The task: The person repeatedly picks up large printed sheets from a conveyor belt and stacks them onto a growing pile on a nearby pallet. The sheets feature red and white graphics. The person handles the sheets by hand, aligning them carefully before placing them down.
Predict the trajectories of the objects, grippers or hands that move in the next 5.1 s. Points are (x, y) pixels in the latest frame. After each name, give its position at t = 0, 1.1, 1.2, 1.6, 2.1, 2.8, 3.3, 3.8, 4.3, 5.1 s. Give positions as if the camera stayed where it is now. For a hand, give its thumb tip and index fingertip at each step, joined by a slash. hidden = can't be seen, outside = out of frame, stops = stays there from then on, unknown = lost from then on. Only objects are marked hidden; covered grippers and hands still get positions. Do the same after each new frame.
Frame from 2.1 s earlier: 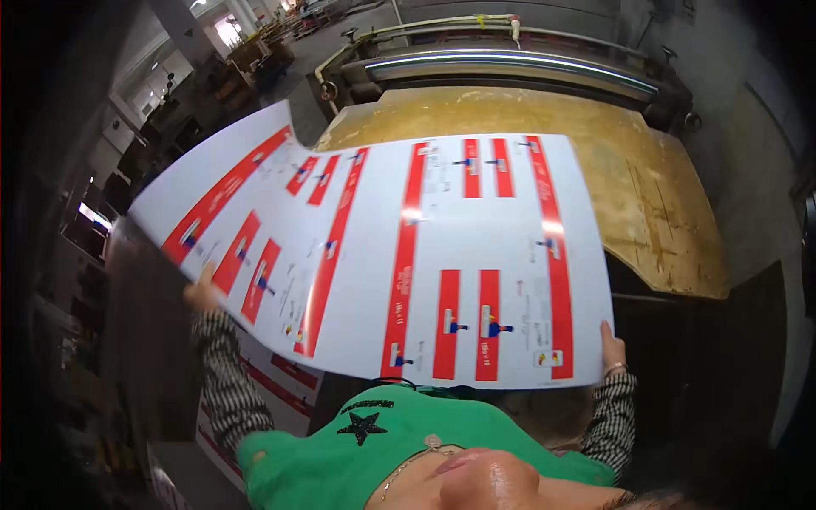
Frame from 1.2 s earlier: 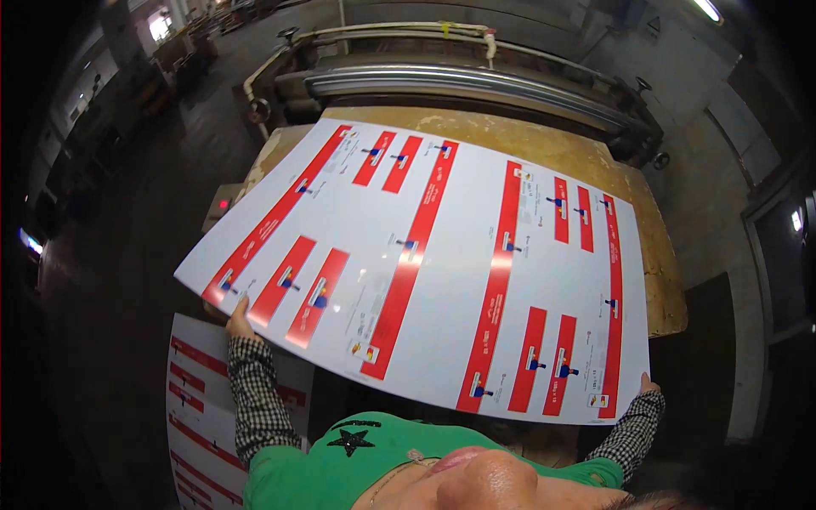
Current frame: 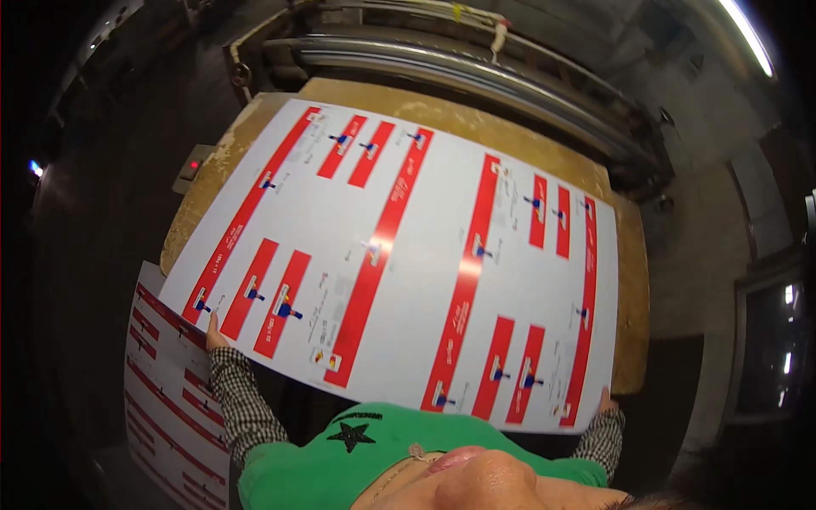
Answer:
stack of red and white printed sheets: (423, 249) (435, 263) (437, 263) (418, 261) (398, 284) (424, 268) (423, 274) (440, 279) (436, 276) (420, 301)
left hand: (213, 311)/(225, 310) (164, 294)/(168, 295) (159, 287)/(159, 286) (182, 273)/(173, 274) (194, 305)/(187, 337) (354, 378)/(353, 365) (351, 371)/(353, 363) (342, 373)/(345, 363) (347, 368)/(341, 361) (354, 389)/(356, 382)
right hand: (607, 373)/(610, 392) (645, 386)/(639, 386) (639, 386)/(637, 388) (634, 363)/(632, 369) (564, 321)/(573, 333) (591, 391)/(580, 404) (589, 392)/(576, 405) (596, 399)/(581, 410) (594, 407)/(587, 412) (394, 391)/(401, 384)

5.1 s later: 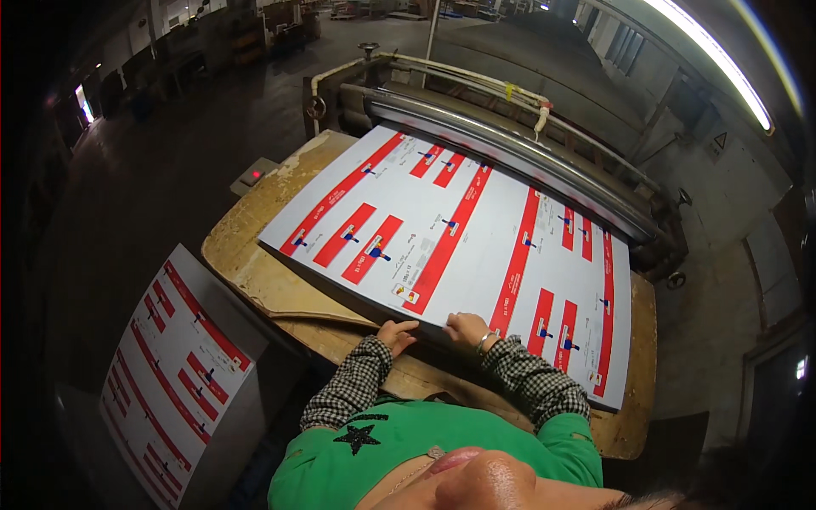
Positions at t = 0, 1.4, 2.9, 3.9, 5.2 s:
stack of red and white printed sheets: (482, 245) (465, 280) stops
red and white printed sheet: (487, 240) (484, 230) (518, 117) hidden hidden
red and white printed sheet: hidden hidden (485, 236) (523, 121) hidden
red and white printed sheet: hidden hidden hidden (485, 235) (543, 141)
left hand: (413, 321)/(414, 320) (404, 330)/(405, 332) (405, 321)/(410, 321) stops
right hand: (446, 329)/(452, 328) (464, 312)/(460, 308) (451, 332)/(446, 320) (453, 335)/(448, 322) (446, 332)/(446, 327)

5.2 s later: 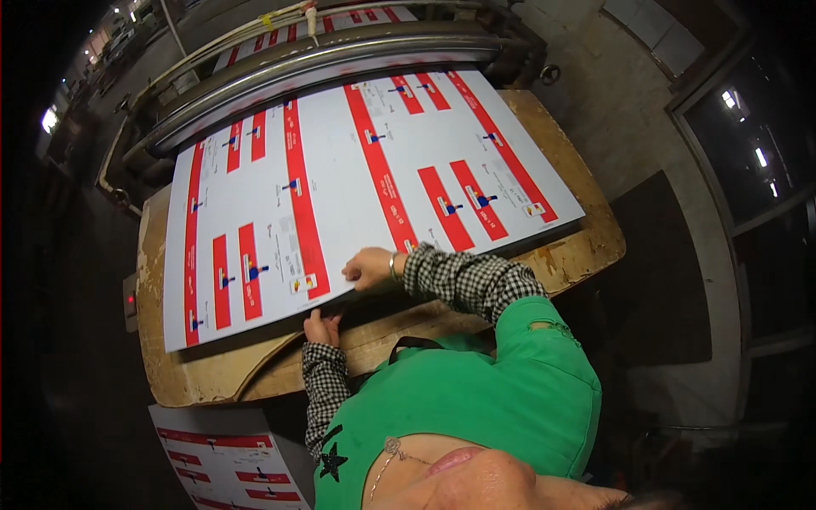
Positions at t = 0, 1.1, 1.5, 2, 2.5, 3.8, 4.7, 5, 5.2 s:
red and white printed sheet: hidden (317, 186) (308, 151) hidden hidden hidden hidden hidden hidden
red and white printed sheet: hidden hidden (336, 237) (302, 189) (314, 176) hidden hidden hidden hidden
red and white printed sheet: hidden hidden hidden hidden hidden (316, 132) (273, 34) hidden hidden
red and white printed sheet: hidden hidden hidden hidden hidden (346, 256) (319, 178) (309, 126) (308, 114)
red and white printed sheet: hidden hidden hidden hidden hidden hidden hidden (344, 252) (328, 183)
right hand: (358, 283)/(355, 277) (365, 284)/(356, 278) (353, 269)/(340, 246) (353, 253)/(344, 247) (363, 270)/(355, 264) (342, 247)/(340, 234) (359, 282)/(354, 275) (336, 251)/(340, 239) (368, 298)/(338, 267)

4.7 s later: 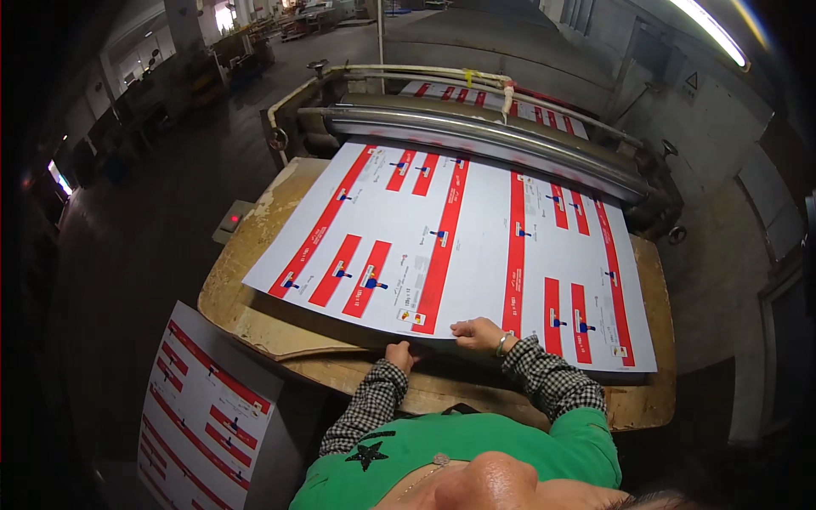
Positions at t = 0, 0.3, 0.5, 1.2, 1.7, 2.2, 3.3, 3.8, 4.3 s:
red and white printed sheet: (478, 240) (486, 194) (489, 184) (489, 184) hidden hidden hidden hidden hidden
red and white printed sheet: hidden (455, 309) (477, 248) (472, 240) (484, 185) (484, 185) hidden hidden hidden
red and white printed sheet: hidden hidden hidden hidden (475, 248) (475, 240) (495, 108) hidden hidden
red and white printed sheet: hidden hidden hidden hidden hidden hidden (481, 233) (482, 200) (481, 170)
red and white printed sheet: hidden hidden hidden hidden hidden hidden hidden (454, 312) (475, 239)
right hand: (458, 339)/(455, 331) (450, 305)/(457, 297) (452, 357)/(444, 318) (451, 342)/(446, 330) (451, 352)/(448, 314) (452, 336)/(452, 333) (458, 334)/(452, 323) (446, 316)/(450, 303) (463, 317)/(458, 309)

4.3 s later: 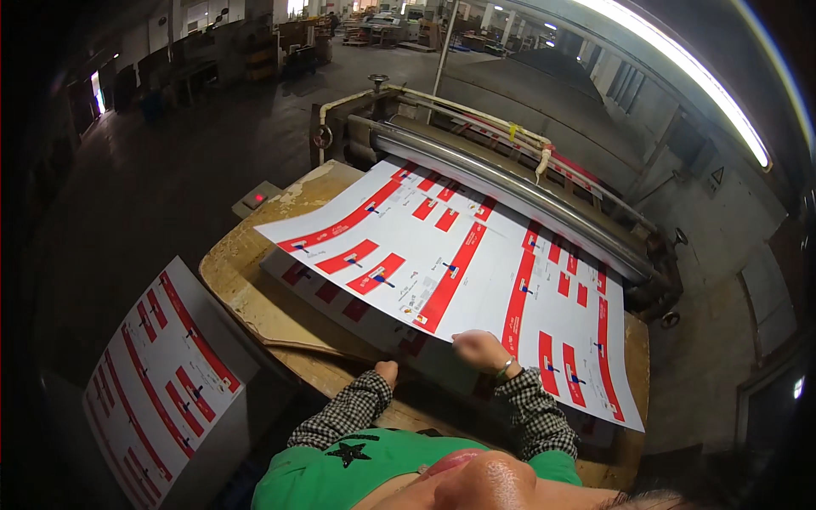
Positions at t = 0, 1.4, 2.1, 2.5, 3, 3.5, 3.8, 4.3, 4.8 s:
red and white printed sheet: (491, 280) (537, 165) hidden hidden hidden hidden hidden hidden hidden
red and white printed sheet: hidden (490, 277) (512, 236) (512, 236) hidden hidden hidden hidden hidden
red and white printed sheet: hidden hidden (491, 288) (493, 278) (501, 244) (509, 215) (509, 215) hidden hidden
red and white printed sheet: hidden hidden hidden hidden (462, 321) (487, 279) (488, 280) (505, 245) hidden
red and white printed sheet: hidden hidden hidden hidden hidden hidden hidden (467, 318) (494, 281)
left hand: (396, 364)/(399, 368) (398, 361)/(403, 361) (409, 363)/(410, 365) (393, 366)/(395, 372) (408, 351)/(412, 358) (408, 356)/(410, 360) (398, 361)/(402, 360) (401, 352)/(403, 356) (392, 359)/(398, 360)
right hand: (461, 349)/(457, 341) (448, 368)/(444, 360) (448, 379)/(449, 355) (455, 364)/(455, 356) (442, 350)/(451, 328) (456, 349)/(452, 342) (439, 372)/(436, 362) (423, 375)/(431, 345) (442, 354)/(443, 354)

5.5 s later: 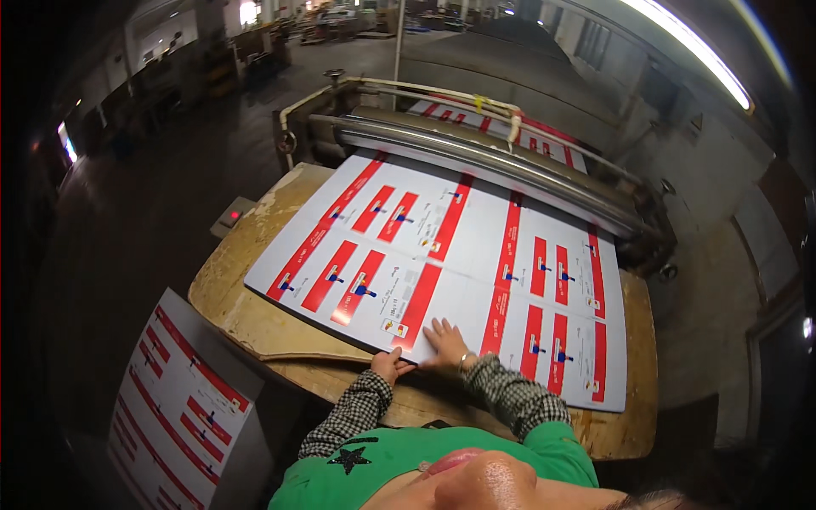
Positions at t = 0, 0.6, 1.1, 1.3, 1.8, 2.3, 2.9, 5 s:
red and white printed sheet: (462, 300) (467, 273) (491, 223) (491, 223) (491, 223) hidden hidden hidden
red and white printed sheet: hidden hidden (448, 322) (467, 287) (484, 259) (482, 228) (482, 228) hidden
red and white printed sheet: hidden hidden hidden hidden hidden (455, 319) (480, 256) hidden
left hand: (400, 347)/(403, 347) (389, 362)/(393, 360) (397, 348)/(402, 351) (399, 356)/(403, 353) (392, 354)/(395, 355) (404, 345)/(407, 347) (398, 358)/(402, 361) (405, 344)/(410, 344)
right hand: (424, 365)/(427, 328) (435, 359)/(429, 350) (427, 340)/(432, 328) (435, 366)/(435, 342) (447, 351)/(448, 348) (431, 346)/(434, 325) (450, 330)/(446, 331) (438, 368)/(430, 328)

